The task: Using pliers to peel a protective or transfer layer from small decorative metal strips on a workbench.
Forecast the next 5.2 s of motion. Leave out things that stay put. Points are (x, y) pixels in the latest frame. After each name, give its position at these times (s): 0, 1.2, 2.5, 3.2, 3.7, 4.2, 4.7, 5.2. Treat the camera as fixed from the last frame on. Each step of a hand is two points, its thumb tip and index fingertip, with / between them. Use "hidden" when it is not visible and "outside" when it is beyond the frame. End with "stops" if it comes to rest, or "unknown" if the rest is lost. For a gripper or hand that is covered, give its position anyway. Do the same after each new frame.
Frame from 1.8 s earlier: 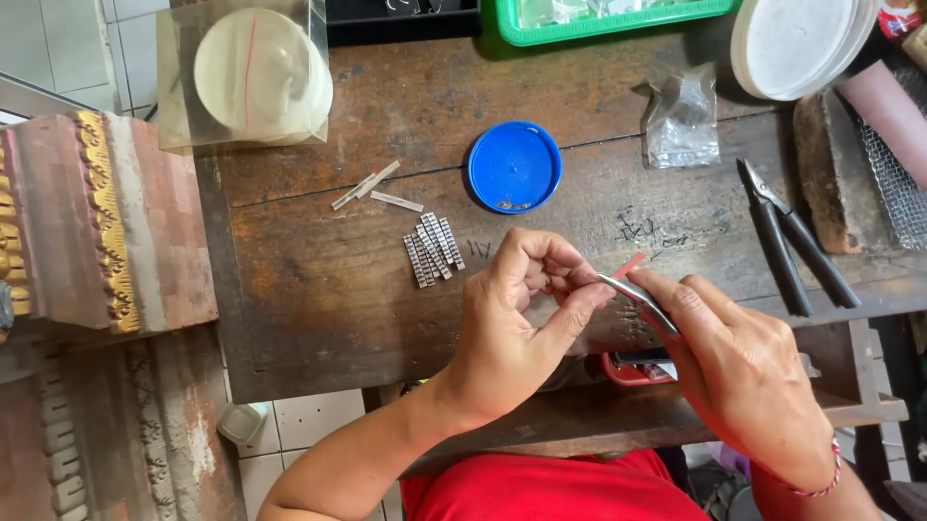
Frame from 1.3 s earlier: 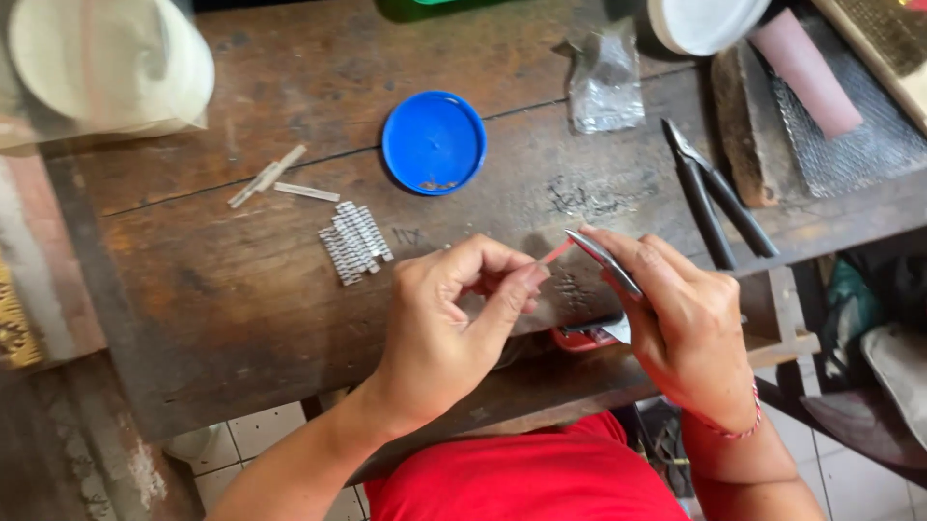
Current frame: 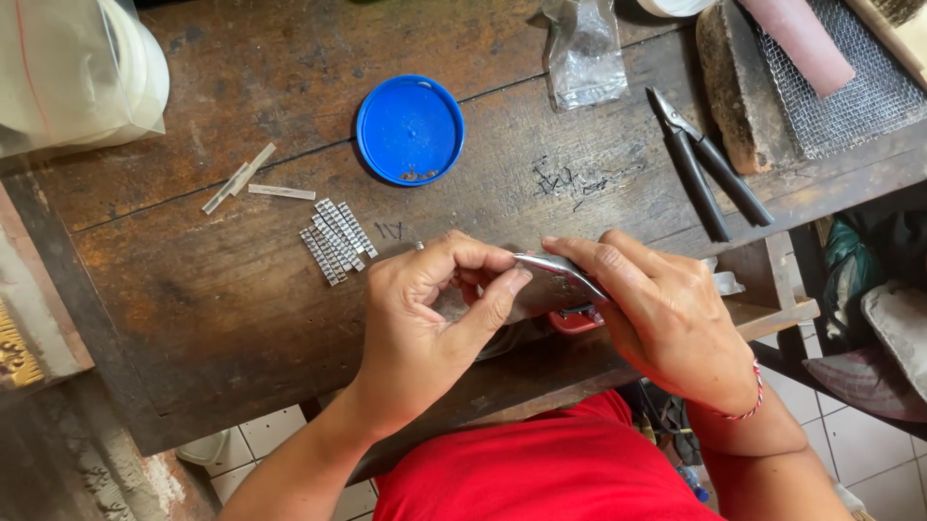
silver-jawed pliers with dark handles: (574, 274) (530, 338) (545, 239) (544, 238) (535, 222) (525, 226) (531, 225) (547, 239)
thin shiny metal strip: (514, 259) (473, 329) (356, 135) (401, 193) (434, 231) (437, 225) (439, 218) (442, 211)
left hand: (522, 277)/(512, 271) (478, 339)/(475, 350) (345, 121)/(339, 146) (396, 188)/(385, 187) (428, 226)/(418, 218) (441, 230)/(424, 231) (439, 224)/(436, 219) (437, 212)/(446, 199)
right hand: (590, 282)/(553, 245) (559, 332)/(514, 304) (592, 250)/(494, 234) (595, 255)/(492, 225) (571, 210)/(493, 211) (547, 208)/(477, 220) (552, 218)/(489, 212) (552, 245)/(531, 202)

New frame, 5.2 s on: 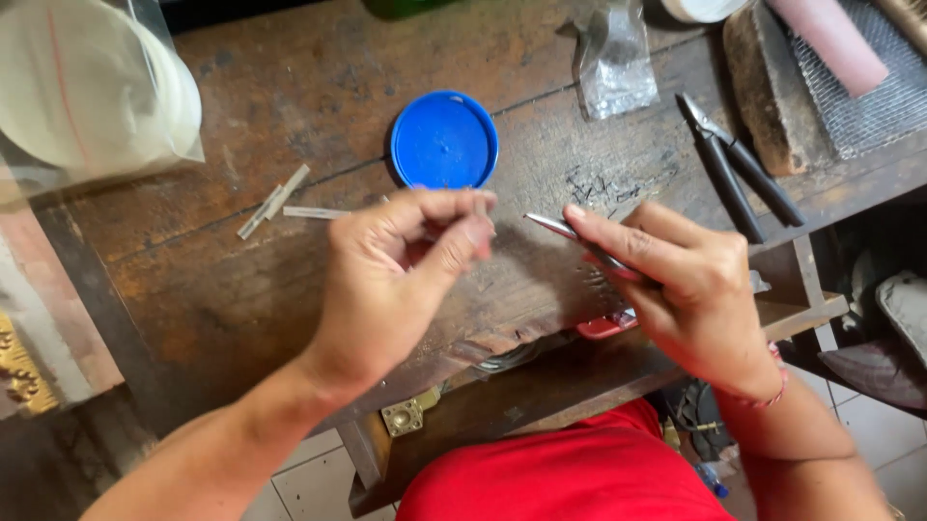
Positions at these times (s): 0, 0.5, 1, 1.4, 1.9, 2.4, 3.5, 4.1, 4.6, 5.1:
silver-jawed pliers with dark handles: (591, 247) (557, 259) (552, 260) (548, 265) (545, 271) (555, 268) (563, 263) (540, 261) (546, 264) (538, 265)
thin shiny metal strip: (490, 224) (512, 250) (508, 241) (502, 241) (501, 244) (509, 249) (508, 254) (479, 248) (482, 237) (477, 236)
left hand: (485, 226)/(493, 212) (499, 243)/(496, 233) (498, 243)/(494, 227) (497, 241)/(494, 226) (494, 243)/(495, 230) (496, 248)/(492, 246) (498, 246)/(502, 244) (483, 235)/(474, 243) (479, 242)/(468, 253) (480, 242)/(468, 257)
right hand: (595, 253)/(574, 211) (579, 269)/(546, 230) (563, 270)/(540, 228) (564, 275)/(536, 228) (564, 281)/(535, 232) (602, 277)/(548, 234) (590, 274)/(546, 224) (573, 274)/(531, 219) (585, 271)/(534, 224) (575, 268)/(526, 229)

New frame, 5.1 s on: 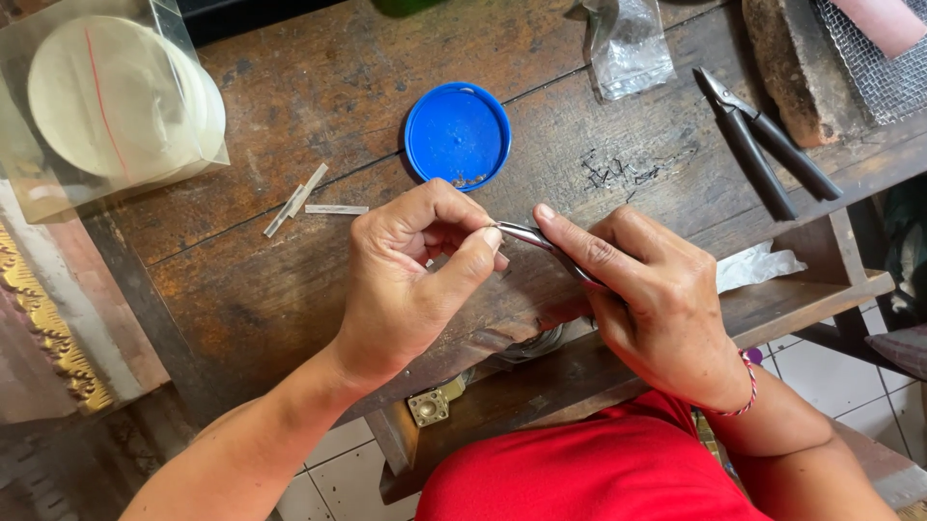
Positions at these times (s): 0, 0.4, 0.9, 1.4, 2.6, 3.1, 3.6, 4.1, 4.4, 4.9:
silver-jawed pliers with dark handles: (558, 253) (556, 254) (554, 258) (542, 232) (525, 261) (596, 236) (676, 210) (679, 215) (692, 237) (689, 248)
thin shiny metal strip: (494, 226) (494, 229) (486, 228) (335, 124) (340, 140) (441, 220) (596, 189) (570, 179) (525, 194) (513, 203)
tiny dark wire piece: hidden hidden hidden hidden hidden (518, 212) (556, 216) (596, 220) (620, 223) (620, 223)
left hand: (497, 232)/(486, 247) (496, 236)/(486, 249) (484, 225)/(479, 237) (330, 129)/(332, 138) (341, 149)/(336, 156) (445, 221)/(443, 237) (595, 196)/(596, 207) (570, 185)/(565, 197) (526, 203)/(521, 211) (510, 211)/(502, 219)
right hand: (596, 255)/(544, 217) (594, 260)/(542, 220) (592, 257)/(543, 223) (590, 235)/(501, 224) (573, 271)/(478, 238) (632, 223)/(579, 207) (712, 209)/(662, 176) (709, 223)/(668, 180) (751, 227)/(662, 209) (745, 269)/(664, 225)

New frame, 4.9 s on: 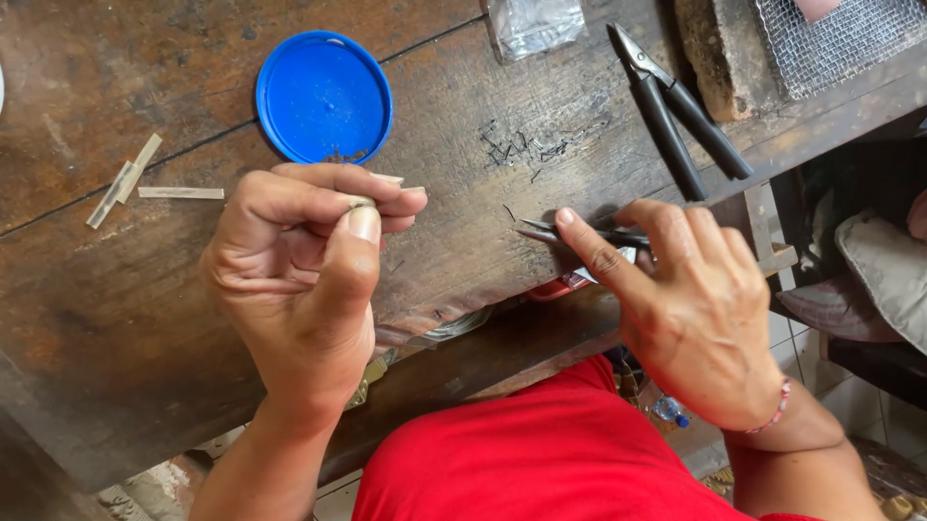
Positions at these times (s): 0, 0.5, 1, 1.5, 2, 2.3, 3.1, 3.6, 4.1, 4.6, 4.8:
silver-jawed pliers with dark handles: (591, 237) (565, 253) (585, 322) (565, 329) (552, 292) (522, 262) (541, 268) (552, 260) (557, 251) (546, 251) (548, 250)
thin shiny metal strip: (362, 204) (387, 220) (502, 303) (492, 305) (439, 244) (433, 233) (450, 234) (463, 240) (459, 229) (463, 237) (466, 235)
tiny dark wire piece: (510, 213) (507, 217) hidden hidden hidden (461, 245) (469, 235) (469, 242) (460, 231) stops
left hand: (361, 213)/(347, 225) (388, 224)/(380, 242) (500, 306)/(485, 322) (492, 305)/(477, 323) (440, 247)/(429, 264) (438, 241)/(424, 257) (451, 238)/(446, 252) (472, 244)/(464, 256) (467, 236)/(456, 248) (475, 245)/(463, 251) (476, 244)/(465, 250)
right hand: (645, 259)/(565, 213) (626, 285)/(563, 218) (570, 354)/(526, 300) (580, 363)/(513, 334) (572, 295)/(534, 242) (572, 275)/(525, 230) (543, 274)/(518, 227) (565, 265)/(522, 220) (563, 257)/(526, 206) (590, 249)/(521, 216) (598, 249)/(526, 215)

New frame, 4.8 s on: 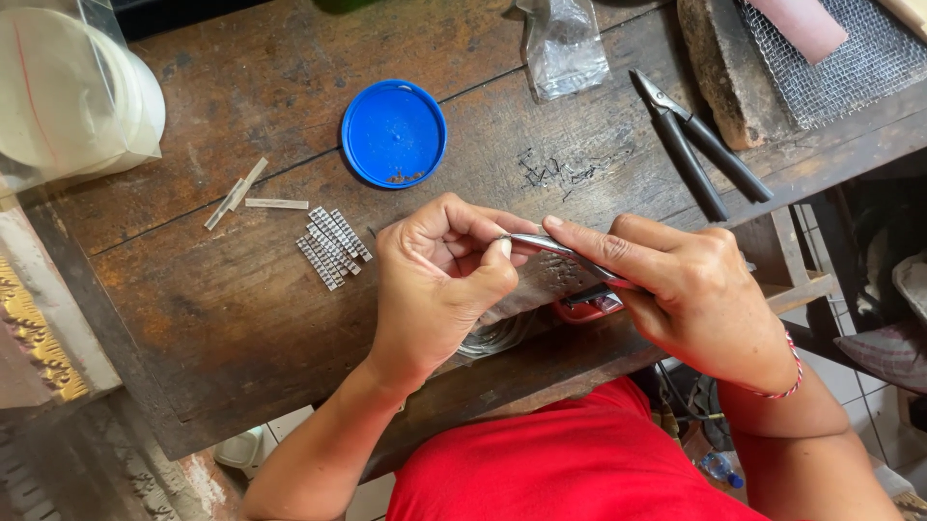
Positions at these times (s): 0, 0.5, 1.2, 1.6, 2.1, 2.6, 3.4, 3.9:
silver-jawed pliers with dark handles: (577, 258) (562, 253) (568, 240) (567, 245) (567, 237) (548, 242) (553, 238) (560, 243)
left hand: (513, 247)/(503, 250) (500, 233)/(496, 244) (507, 226)/(501, 230) (499, 220)/(503, 233) (507, 221)/(509, 214) (490, 223)/(481, 230) (489, 216)/(487, 226) (502, 231)/(499, 242)
right hand: (623, 260)/(557, 225) (592, 265)/(545, 215) (574, 251)/(545, 202) (578, 253)/(546, 207) (570, 244)/(545, 198) (581, 256)/(537, 201) (601, 261)/(544, 200) (588, 254)/(541, 203)

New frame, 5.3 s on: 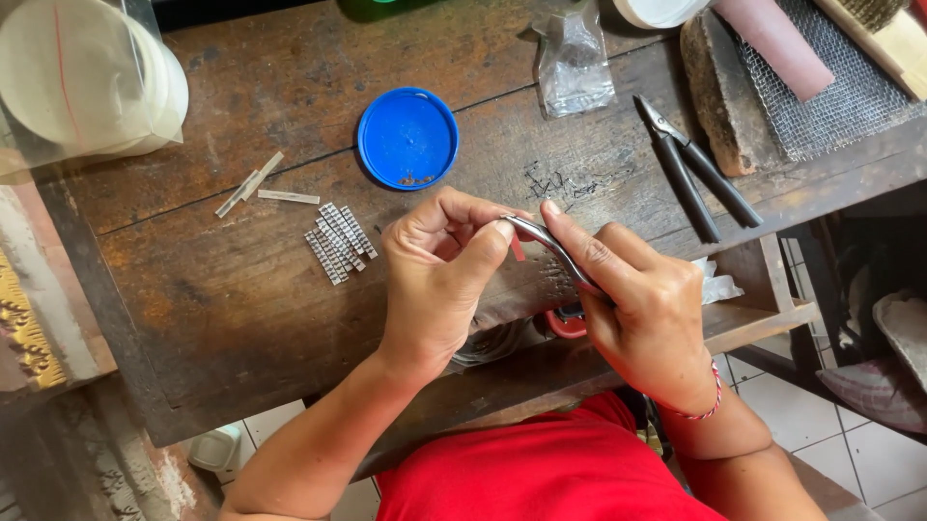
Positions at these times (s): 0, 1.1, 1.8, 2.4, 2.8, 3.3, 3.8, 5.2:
silver-jawed pliers with dark handles: (558, 250) (557, 244) (564, 273) (603, 321) (581, 253) (570, 247) (578, 246) (616, 277)
thin shiny metal strip: (516, 243) (516, 243) (527, 266) (575, 324) (547, 239) (540, 232) (546, 235) (557, 295)
left hand: (508, 223)/(508, 229) (507, 223)/(502, 230) (512, 248)/(510, 257) (564, 305)/(565, 294) (534, 234)/(524, 228) (528, 225)/(519, 219) (534, 224)/(529, 221) (565, 280)/(570, 259)
right hand: (604, 272)/(550, 211) (590, 248)/(552, 206) (574, 275)/(556, 226) (591, 348)/(552, 316) (606, 255)/(583, 213) (606, 263)/(570, 211) (610, 256)/(579, 210) (589, 266)/(585, 253)

